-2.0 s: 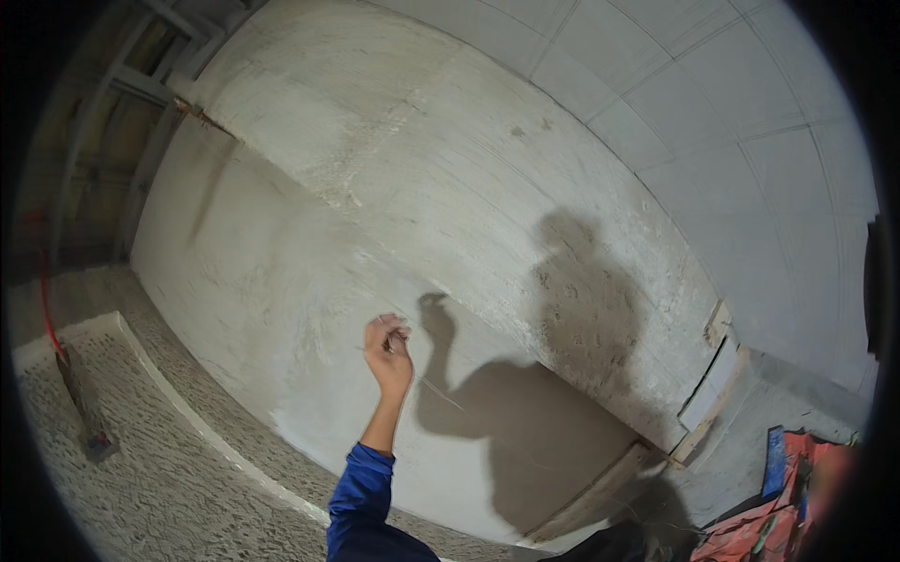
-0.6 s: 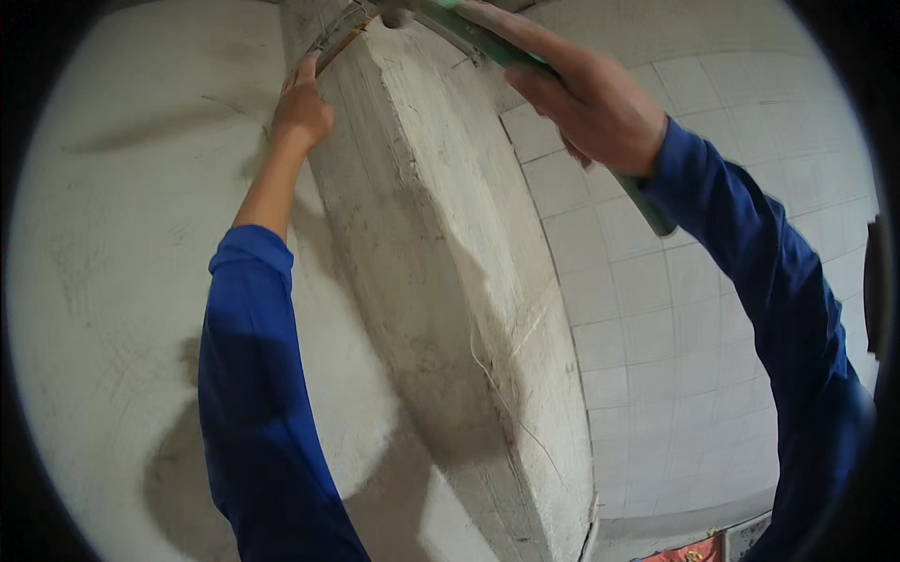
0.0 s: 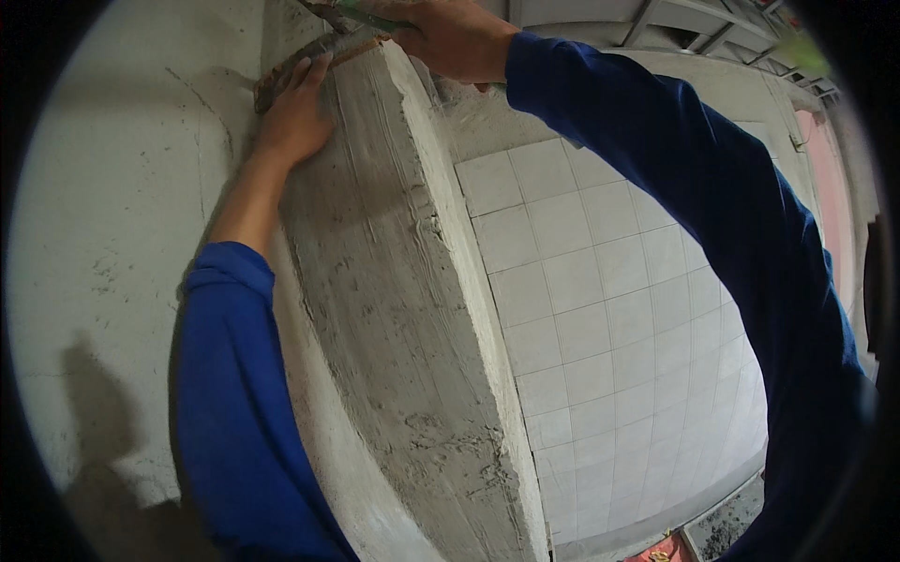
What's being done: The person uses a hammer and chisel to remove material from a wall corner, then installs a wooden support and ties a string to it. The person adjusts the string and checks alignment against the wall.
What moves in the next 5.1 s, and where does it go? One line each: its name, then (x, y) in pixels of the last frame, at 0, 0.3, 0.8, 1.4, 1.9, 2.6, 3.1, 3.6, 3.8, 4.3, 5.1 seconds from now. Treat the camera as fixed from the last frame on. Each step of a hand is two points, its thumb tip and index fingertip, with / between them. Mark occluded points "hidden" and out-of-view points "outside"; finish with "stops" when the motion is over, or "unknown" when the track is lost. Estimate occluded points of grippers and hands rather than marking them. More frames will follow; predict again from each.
claw hammer with green handle: (411, 31) (518, 83) (420, 22) (429, 36) (423, 24) (453, 22) (484, 34) (429, 31) (422, 17) (405, 21) (437, 26)
left hand: (310, 114)/(323, 54) (306, 114)/(328, 54) (301, 119)/(331, 53) (332, 62)/(318, 27) (329, 63)/(322, 35) (335, 68)/(318, 39) (324, 69)/(314, 40) (327, 72)/(312, 42) (324, 70)/(305, 42) stops
right hand: (400, 40)/(386, 27) outside (403, 24)/(381, 5) (414, 41)/(375, 13) (396, 32)/(371, 21) (419, 7)/outside outside (413, 37)/(389, 9) (401, 22)/outside (369, 16)/outside (416, 24)/outside

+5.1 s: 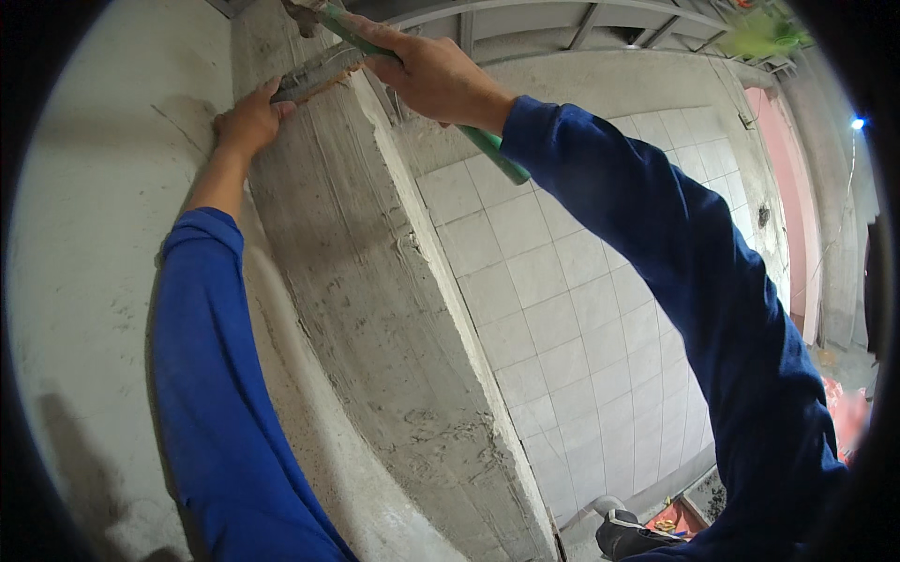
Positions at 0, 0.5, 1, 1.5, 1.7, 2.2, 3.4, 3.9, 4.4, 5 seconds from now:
claw hammer with green handle: (399, 65) (438, 48) (479, 68) (406, 71) (472, 36) (418, 21) (744, 555) outside (744, 517) (740, 536)
right hand: (381, 65)/(359, 30) outside outside (388, 72)/(359, 41) outside (379, 16)/outside outside outside (750, 518)/(750, 517) (744, 537)/(747, 532)

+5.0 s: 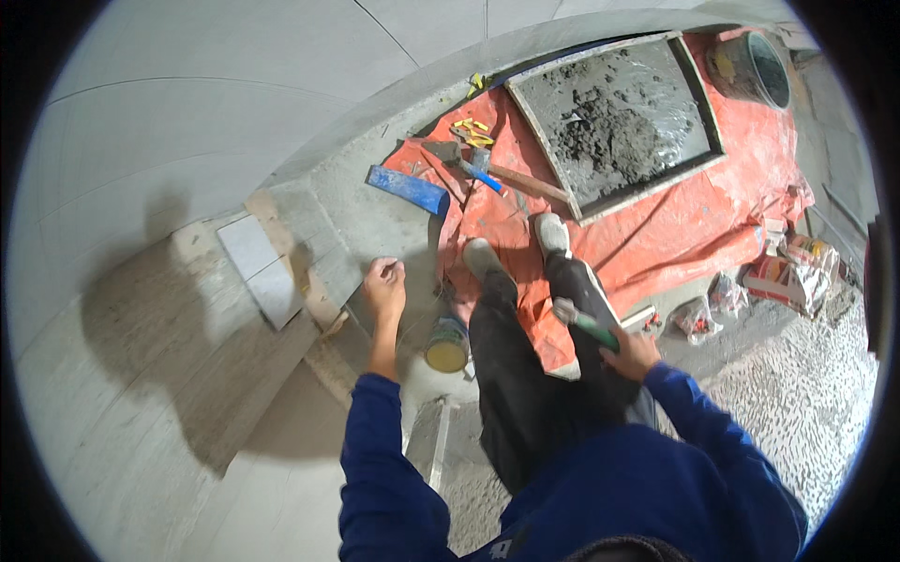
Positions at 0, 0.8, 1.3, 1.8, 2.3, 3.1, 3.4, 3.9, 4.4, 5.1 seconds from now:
claw hammer with green handle: (598, 333) (616, 335) hidden hidden hidden (588, 217) (445, 310) (206, 506) hidden hidden
left hand: (399, 263)/(395, 262) (427, 172)/(423, 166) (407, 404)/(397, 400) (464, 465)/(457, 466) (437, 476)/(435, 475) outside outside outside unknown
right hand: (602, 355)/(612, 332) (618, 346)/(633, 315) (538, 300)/(531, 265) (520, 296)/(514, 263) (541, 292)/(546, 271) (604, 248)/(595, 220) (487, 334)/(477, 304) (256, 532)/(229, 496) unknown

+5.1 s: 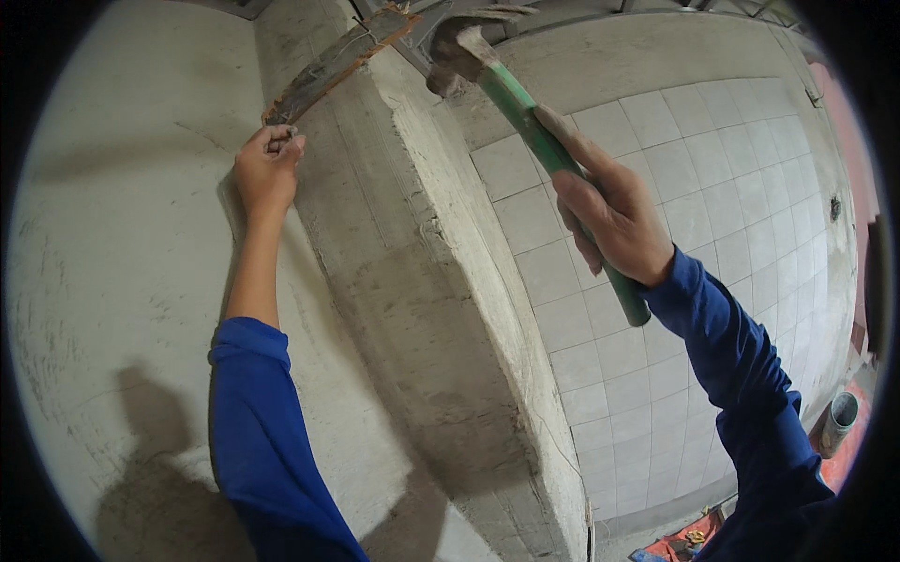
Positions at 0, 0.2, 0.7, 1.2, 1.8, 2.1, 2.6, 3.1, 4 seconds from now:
claw hammer with green handle: (558, 162) (588, 184) (651, 289) (579, 299) (647, 187) (598, 93) (448, 37) (409, 40) (420, 44)
small metal nail: (281, 138) (278, 149) (278, 156) (264, 165) (302, 59) (304, 62) (303, 66) (304, 67) (311, 66)
left hand: (298, 139)/(293, 132) (299, 144)/(295, 132) (291, 157)/(294, 138) (280, 160)/(280, 151) (310, 54)/(308, 53) (317, 53)/(311, 53) (324, 52)/(314, 60) stops
right hand: (565, 180)/(540, 125) (604, 206)/(581, 155) (661, 313)/(643, 265) (589, 312)/(571, 280) (666, 209)/(639, 158) (606, 100)/(577, 41) (429, 31)/(391, 2) (396, 45)/(364, 21) (409, 52)/(376, 26)

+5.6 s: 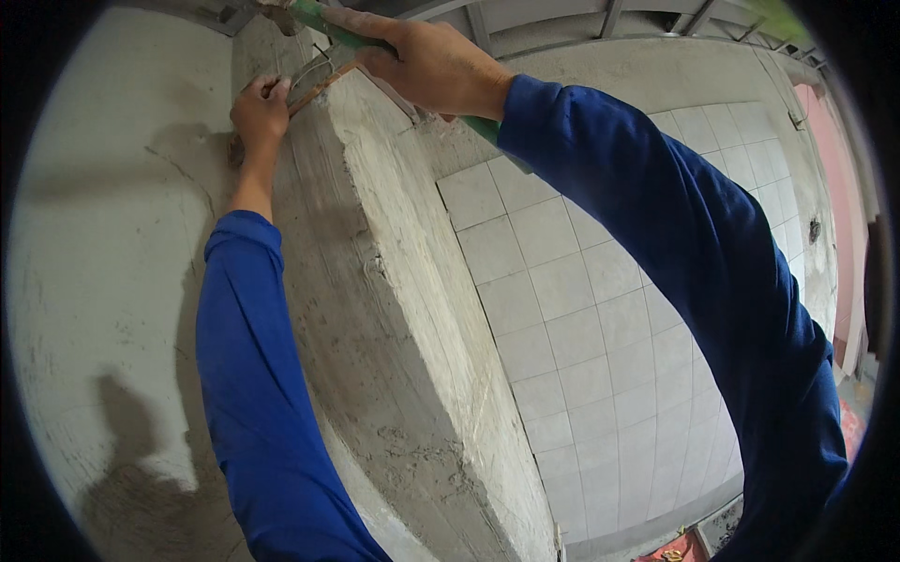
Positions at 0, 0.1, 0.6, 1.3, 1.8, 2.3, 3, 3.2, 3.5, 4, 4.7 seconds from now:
claw hammer with green handle: (388, 51) (378, 60) (344, 52) (362, 82) (355, 90) (365, 82) (422, 120) (343, 85) (393, 82) (404, 96) (395, 66)
left hand: (287, 80)/(273, 80) (288, 79)/(273, 86) (291, 79)/(283, 89) (296, 105)/(275, 83) (283, 116)/(265, 100) (280, 117)/(267, 99) stops
right hand: (369, 61)/(341, 27) (353, 62)/(323, 27) (293, 43)/(261, 5) (344, 87)/(317, 51) (342, 99)/(313, 69) (340, 83)/(323, 51) (280, 41)/outside (290, 79)/(250, 30) (314, 34)/outside (310, 32)/outside unknown

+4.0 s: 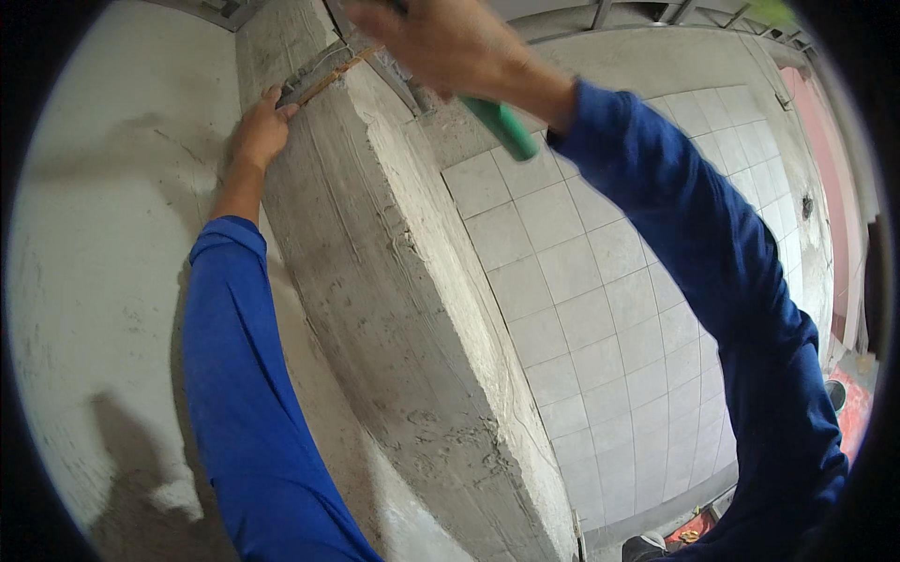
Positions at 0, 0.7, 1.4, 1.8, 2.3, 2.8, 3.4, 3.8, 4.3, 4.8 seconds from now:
claw hammer with green handle: (443, 70) (442, 39) (392, 85) (431, 75) (404, 69) (393, 91) (378, 91) (376, 98) (377, 46) (391, 38)

